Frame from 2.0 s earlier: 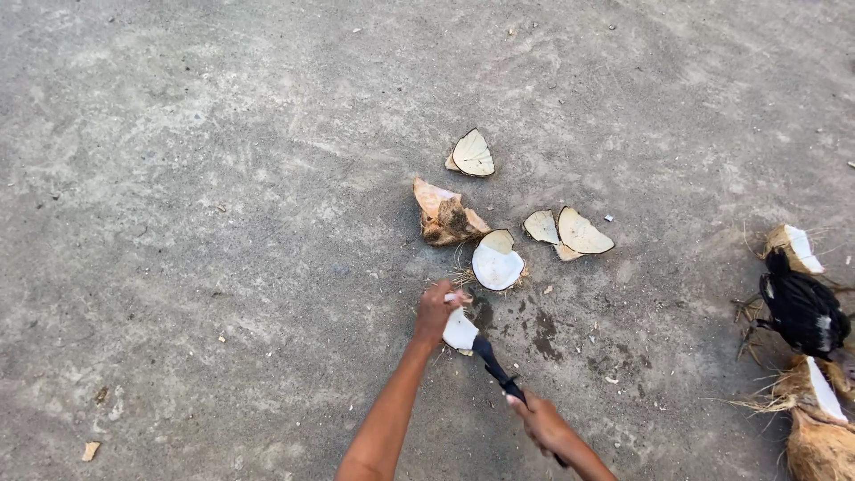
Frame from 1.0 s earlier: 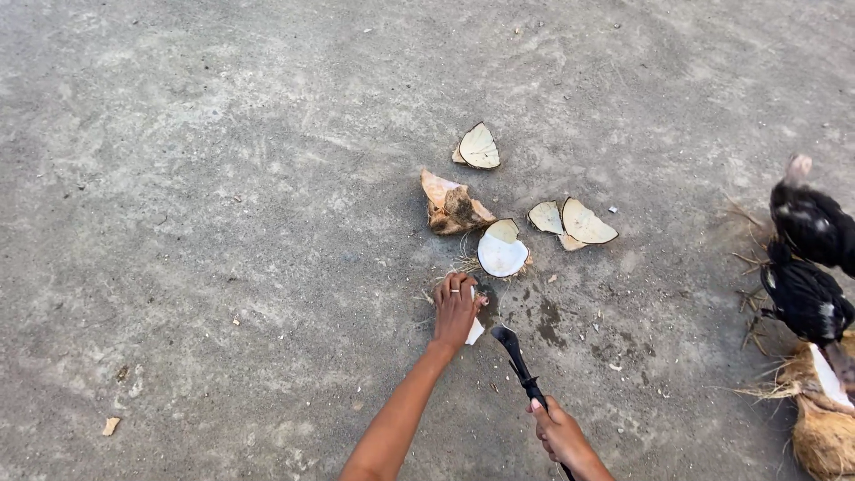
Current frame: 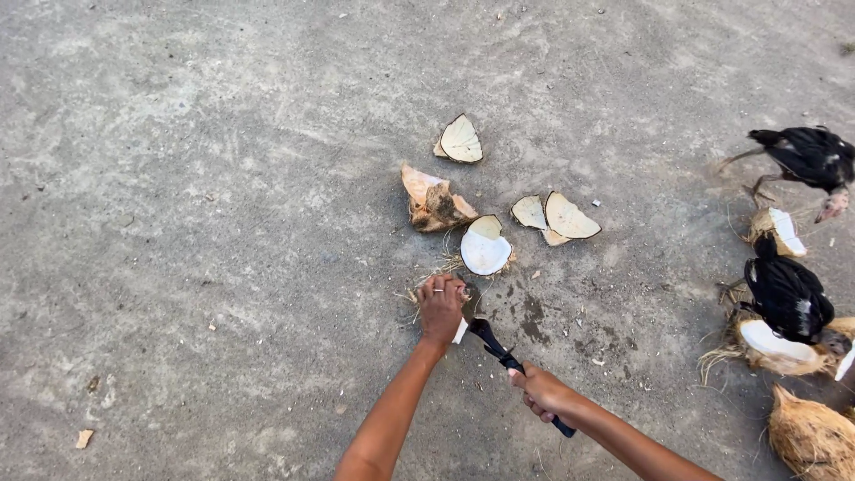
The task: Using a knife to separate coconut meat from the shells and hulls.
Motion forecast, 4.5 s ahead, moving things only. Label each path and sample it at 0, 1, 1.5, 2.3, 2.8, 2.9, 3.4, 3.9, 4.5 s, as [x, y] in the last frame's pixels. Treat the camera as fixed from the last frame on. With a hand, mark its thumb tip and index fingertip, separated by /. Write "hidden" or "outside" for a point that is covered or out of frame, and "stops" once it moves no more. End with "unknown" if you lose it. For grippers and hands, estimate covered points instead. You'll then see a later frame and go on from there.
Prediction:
black curved coconut knife: [516, 369] [522, 375] [521, 368] [517, 378] [527, 357] [525, 366] [532, 394] [543, 376] [578, 378]
cracked coconut shell piece with fibers: [448, 310] [459, 324] [456, 325] [463, 324] [459, 335] [457, 334] [474, 331] [472, 341] [472, 329]
white coconut meat piece with tan back: [460, 329] [467, 334] [462, 337] [465, 336] [458, 347] [456, 346] [478, 339] [474, 341] [472, 322]
left hand: [460, 289]/[457, 285] [459, 291]/[456, 292] [463, 294]/[459, 296] [468, 293]/[463, 295] [471, 304]/[465, 306] [467, 302]/[462, 303] [473, 297]/[471, 308] [500, 330]/[469, 308] [472, 346]/[454, 298]
right hand: [511, 370]/[514, 376] [513, 379]/[520, 386] [513, 374]/[516, 379] [505, 381]/[509, 388] [523, 366]/[523, 343] [517, 379]/[514, 356] [518, 401]/[523, 399] [537, 381]/[525, 366] [570, 378]/[564, 379]

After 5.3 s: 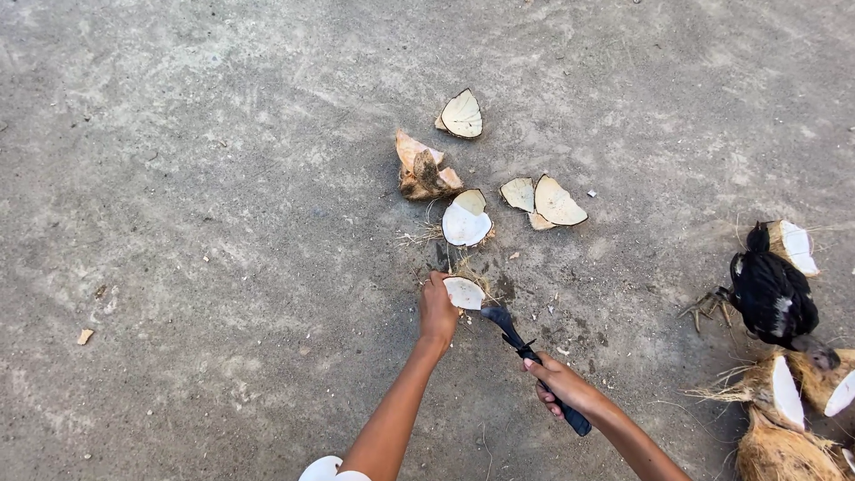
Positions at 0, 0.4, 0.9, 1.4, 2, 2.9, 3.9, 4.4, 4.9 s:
black curved coconut knife: [530, 358] [529, 361] [526, 355] [533, 340] [509, 360] [509, 360] [509, 360] [509, 360] [521, 353]
cracked coconut shell piece with fibers: [462, 294] [470, 297] [469, 295] [465, 299] [466, 302] [466, 301] [473, 307] [471, 295] [465, 295]
white coconut meat piece with tan back: [464, 293] [472, 296] [469, 295] [468, 297] [467, 303] [467, 302] [476, 310] [472, 296] [467, 297]
black chicken with white flecks: [774, 295] [774, 295] [774, 295] [774, 295] [768, 304] [602, 382] outside outside hidden
left hand: [448, 303]/[444, 279] [460, 288]/[457, 277] [455, 284]/[451, 276] [457, 288]/[453, 274] [466, 294]/[467, 279] [464, 292]/[464, 278] [463, 286]/[463, 281] [458, 278]/[459, 273] [460, 266]/[447, 271]
right hand: [526, 360]/[525, 361] [523, 362]/[521, 372] [516, 360]/[515, 368] [521, 346]/[523, 333] [727, 307]/[790, 267] [606, 397]/[600, 368] outside [541, 336]/[544, 321] [526, 368]/[536, 346]

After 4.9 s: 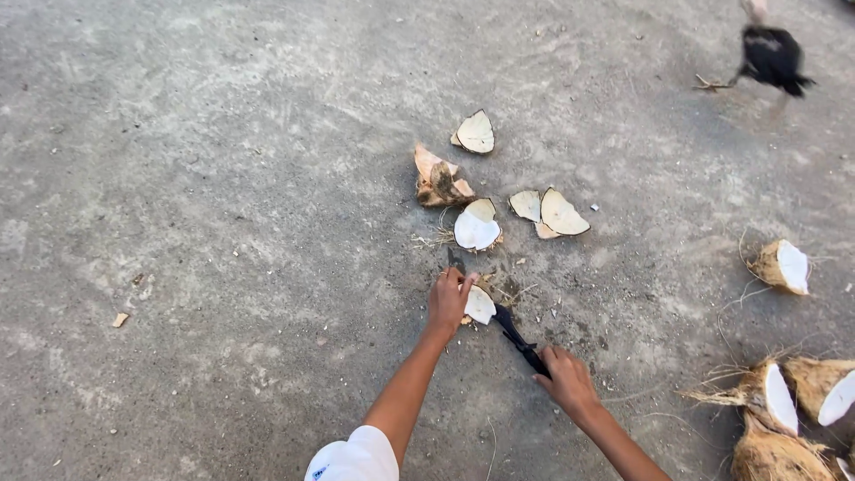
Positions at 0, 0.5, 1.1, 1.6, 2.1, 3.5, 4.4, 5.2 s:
black curved coconut knife: [530, 354] [528, 360] [533, 359] [538, 351] [539, 351] [514, 351] [531, 256] outside
cracked coconut shell piece with fibers: [478, 303] [470, 306] [467, 299] [478, 300] [478, 293] [478, 279] [395, 312] [395, 312]
white coconut meat piece with tan back: [480, 305] [471, 317] [465, 319] [475, 306] [474, 304] [471, 303] [417, 294] outside
left hand: [474, 276]/[462, 280] [463, 281]/[455, 285] [478, 291]/[465, 287] [493, 323]/[459, 269] [487, 329]/[466, 274] [477, 331]/[470, 274] [408, 307]/[411, 303] [552, 344]/[555, 310]
right hand: [535, 376]/[545, 355] [526, 373]/[535, 384] [535, 376]/[538, 390] [544, 374]/[547, 377] [545, 370]/[540, 368] [501, 372]/[510, 377] [534, 277]/[524, 269] outside

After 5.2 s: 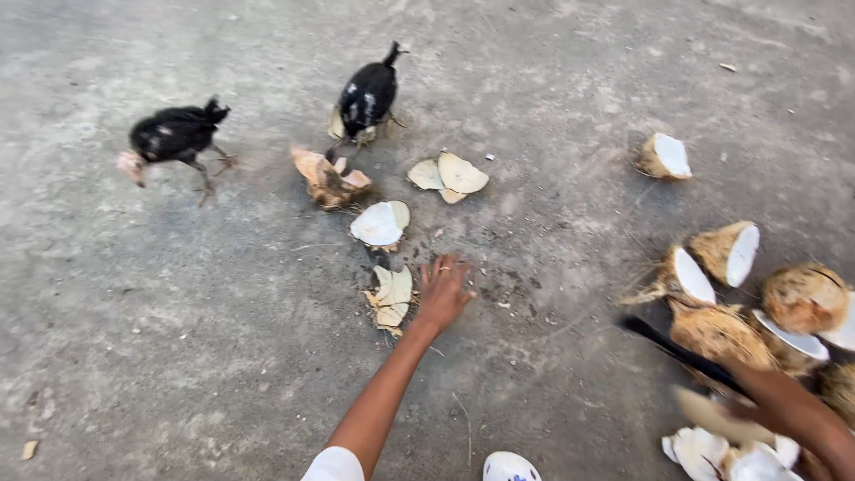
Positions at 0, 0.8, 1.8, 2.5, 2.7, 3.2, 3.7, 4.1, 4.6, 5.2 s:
black curved coconut knife: [697, 362] [449, 220] [489, 282] [496, 317] [491, 312] [495, 322] [486, 319] [468, 318] [460, 318] [457, 338]
rounded coconut shell piece with fibers: [382, 223] [373, 231] [425, 304] [412, 271] [415, 272] [417, 280] [412, 272] [402, 266] [402, 266] [404, 284]
curved white coconut meat piece: [375, 224] [366, 233] [426, 305] [414, 277] [418, 277] [418, 286] [412, 275] [402, 268] [402, 267] [403, 287]
left hand: [477, 301]/[471, 267] [337, 234]/[343, 238] [413, 306]/[367, 277] [408, 263]/[397, 261] [413, 269]/[402, 262] [406, 272]/[406, 266] [401, 261]/[394, 263] [385, 249]/[382, 256] [384, 245]/[378, 254] [380, 260]/[380, 261]
right hand: [727, 409]/[710, 357] [455, 226]/[448, 232] [498, 294]/[491, 286] [506, 329]/[495, 303] [503, 325]/[491, 301] [500, 328]/[496, 309] [486, 330]/[486, 318] [466, 328]/[462, 321] [455, 320]/[463, 341] [451, 343]/[457, 348]

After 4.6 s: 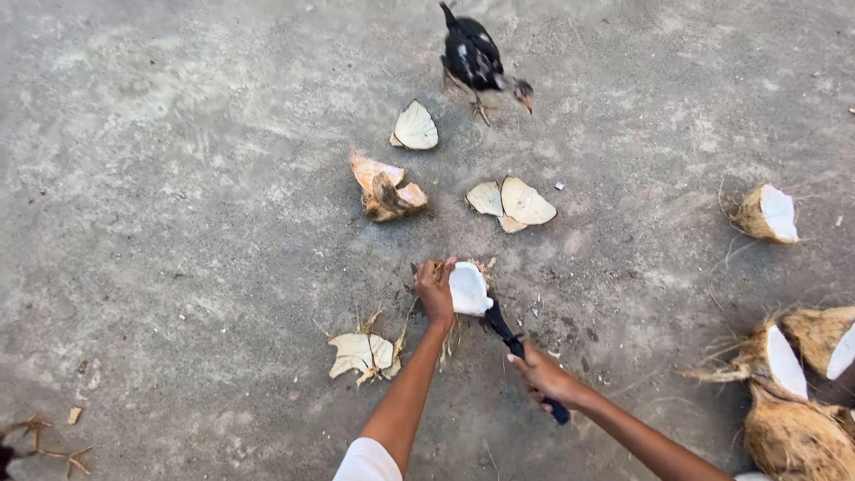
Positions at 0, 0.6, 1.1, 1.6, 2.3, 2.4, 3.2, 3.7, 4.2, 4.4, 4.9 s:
black curved coconut knife: [518, 351] [513, 373] [529, 355] [526, 369] [540, 359] [554, 352] [552, 363] [556, 365] [541, 382] [544, 367] [510, 341]
rounded coconut shell piece with fibers: [468, 287] [466, 305] [470, 302] [467, 319] [459, 319] [467, 315] [478, 315] [481, 316] [484, 317] [480, 312] [474, 317]
curved white coconut meat piece: [468, 289] [464, 308] [469, 304] [472, 323] [455, 321] [460, 314] [478, 316] [479, 317] [482, 317] [478, 311] [451, 327]
left hand: [452, 261]/[443, 268] [444, 274]/[443, 276] [466, 266]/[451, 278] [476, 288]/[463, 290] [454, 285]/[442, 289] [446, 281]/[434, 272] [470, 282]/[459, 285] [467, 278]/[457, 285] [467, 277]/[460, 290] [455, 268]/[453, 282] [464, 272]/[452, 282]
right hand: [513, 353]/[518, 377] [506, 378]/[512, 383] [524, 364]/[530, 347] [527, 381]/[536, 385] [542, 376]/[548, 372] [552, 368]/[553, 373] [552, 374]/[560, 381] [556, 375]/[566, 387] [533, 388]/[539, 393] [546, 367]/[550, 395] [500, 352]/[507, 352]

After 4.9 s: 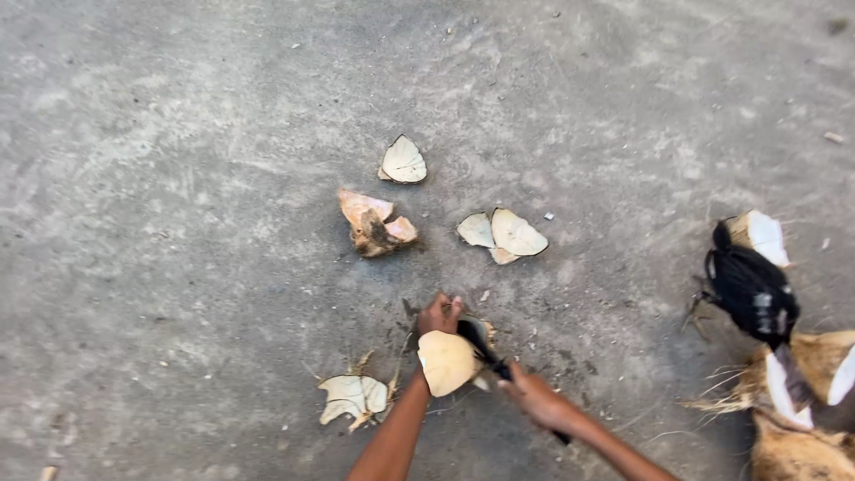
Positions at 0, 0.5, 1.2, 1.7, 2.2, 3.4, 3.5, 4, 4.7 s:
black curved coconut knife: [506, 373] [547, 376] [563, 425] [664, 435] [681, 387] [474, 331] [441, 341] [380, 233] [400, 247]
curved white coconut meat piece: [446, 362] [480, 431] outside outside outside hidden hidden hidden hidden
brown coconut husk chunk: [375, 224] [375, 224] [375, 224] [375, 224] [375, 224] [375, 224] [375, 224] [374, 225] [294, 290]
overlapping empty coconut shell pieces: [504, 234] [504, 234] [504, 234] [504, 234] [504, 234] [397, 303] [358, 322] [304, 368] [304, 368]
small white coconut chip: hidden hidden [435, 370] [422, 378] [560, 444] hidden hidden hidden hidden
left hand: [456, 302]/[445, 313] [472, 399]/[440, 362] [442, 380]/[435, 363] [431, 387]/[423, 369] [539, 432]/[541, 418] [340, 442]/[347, 432] [274, 455]/[280, 441] [243, 445]/[230, 422] [248, 392]/[207, 379]
right hand: [497, 386]/[503, 385] [536, 391]/[543, 385] [578, 421]/[575, 447] [667, 465]/[671, 449] [677, 410]/[681, 390] [497, 345]/[482, 326] [468, 355]/[449, 334] [391, 251]/[401, 240] [407, 259]/[419, 249]

